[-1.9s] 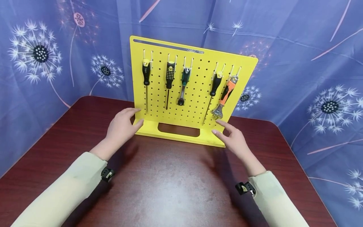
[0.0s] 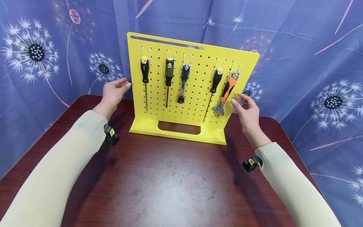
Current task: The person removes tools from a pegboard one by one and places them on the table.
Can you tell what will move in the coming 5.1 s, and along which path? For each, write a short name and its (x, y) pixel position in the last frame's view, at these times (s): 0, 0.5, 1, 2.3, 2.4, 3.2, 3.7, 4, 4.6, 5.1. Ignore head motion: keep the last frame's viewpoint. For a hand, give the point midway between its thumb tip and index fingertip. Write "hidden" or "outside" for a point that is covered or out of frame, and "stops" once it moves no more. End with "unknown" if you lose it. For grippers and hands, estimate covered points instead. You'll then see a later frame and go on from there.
right hand: (237, 97) (236, 93) (232, 89) (230, 90) (230, 90) (233, 92) stops

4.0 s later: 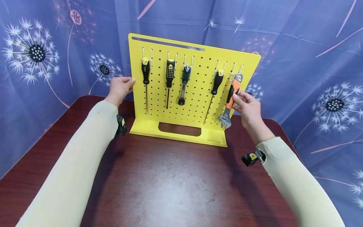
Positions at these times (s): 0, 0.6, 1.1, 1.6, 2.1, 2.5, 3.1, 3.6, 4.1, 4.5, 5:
orange-handled adjustable wrench: (231, 101) (231, 101) (231, 101) (236, 108) (241, 116) (242, 122) (241, 136) (240, 142) (239, 145) (238, 147) (237, 148)
right hand: (236, 94) (236, 94) (236, 95) (241, 100) (246, 107) (246, 112) (244, 124) (244, 131) (242, 135) (240, 136) (238, 138)

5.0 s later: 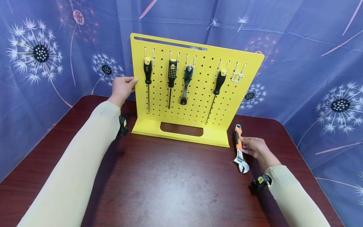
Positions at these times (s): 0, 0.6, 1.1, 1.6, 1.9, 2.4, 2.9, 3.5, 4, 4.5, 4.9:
right hand: (240, 138) (242, 139) (243, 139) (243, 139) (242, 139) (242, 140) (245, 136) (250, 108) (242, 97) (231, 93) (225, 91)

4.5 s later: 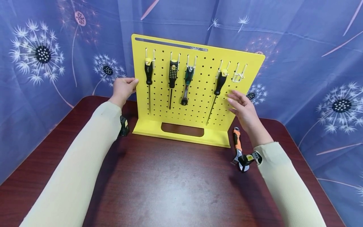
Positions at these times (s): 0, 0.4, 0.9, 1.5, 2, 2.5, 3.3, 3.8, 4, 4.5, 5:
black and yellow flathead screwdriver: (217, 96) (217, 96) (217, 96) (215, 97) (216, 97) (217, 99) (218, 101) (219, 101) stops
right hand: (232, 93) (226, 91) (222, 90) (218, 90) (218, 91) (218, 91) (220, 93) stops

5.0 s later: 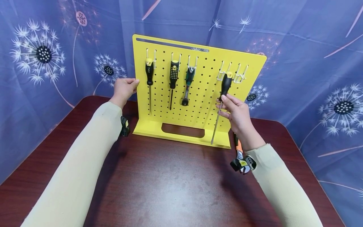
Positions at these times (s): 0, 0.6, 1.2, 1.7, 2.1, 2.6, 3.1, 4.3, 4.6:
black and yellow flathead screwdriver: (221, 103) (224, 105) (229, 107) (243, 118) (250, 124) (256, 130) (257, 136) (253, 147) (253, 148)
right hand: (223, 94) (226, 95) (231, 98) (245, 109) (251, 116) (256, 122) (257, 129) (253, 139) (250, 140)

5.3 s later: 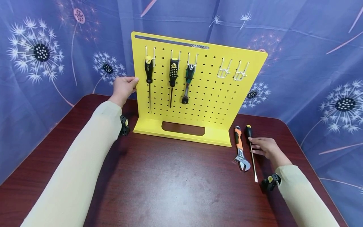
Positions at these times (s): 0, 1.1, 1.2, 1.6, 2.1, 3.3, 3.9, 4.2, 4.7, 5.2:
right hand: (252, 140) (252, 140) (252, 140) (253, 140) (258, 135) (216, 102) (205, 95) (200, 92) (193, 87) (190, 85)

